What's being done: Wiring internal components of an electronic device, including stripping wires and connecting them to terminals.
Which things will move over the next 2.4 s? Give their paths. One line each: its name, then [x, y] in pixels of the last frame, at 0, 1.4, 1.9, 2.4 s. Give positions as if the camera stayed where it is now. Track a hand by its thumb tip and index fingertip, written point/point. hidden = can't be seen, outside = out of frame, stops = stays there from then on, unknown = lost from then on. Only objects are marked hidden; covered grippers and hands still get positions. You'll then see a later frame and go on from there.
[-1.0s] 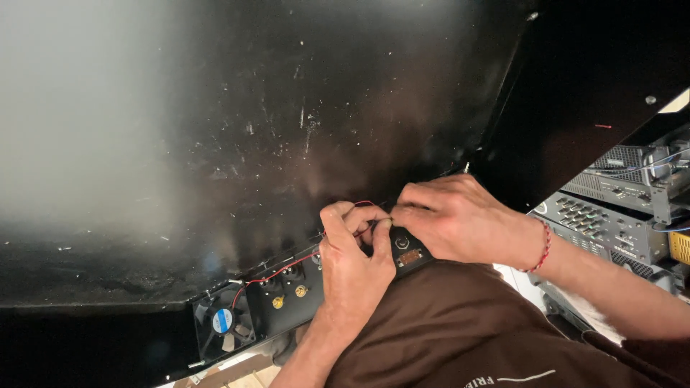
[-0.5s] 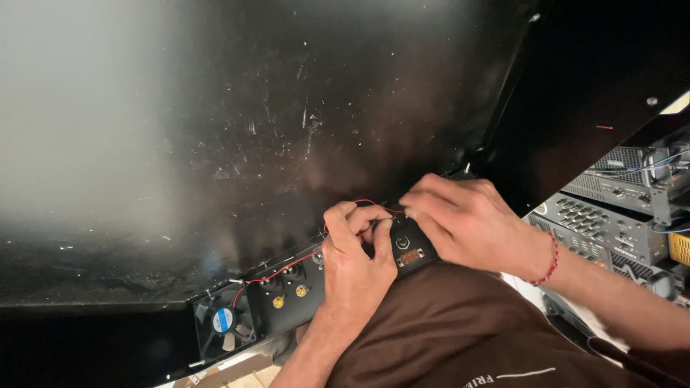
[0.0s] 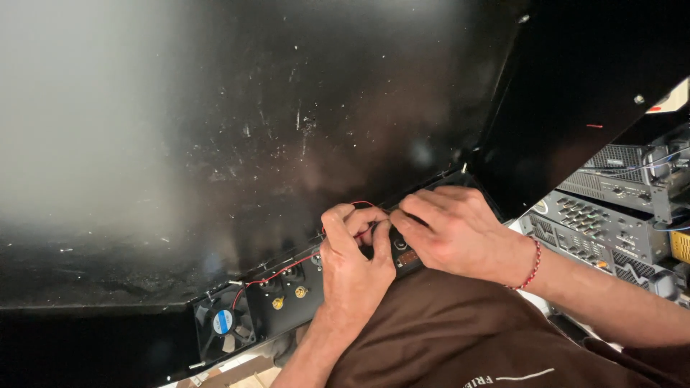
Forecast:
left hand: [379, 224]/[360, 223] [377, 221]/[358, 221] [346, 232]/[329, 224] [354, 228]/[352, 219]
right hand: [406, 211]/[401, 220] [420, 208]/[399, 197] [404, 217]/[402, 218] [448, 233]/[443, 227]

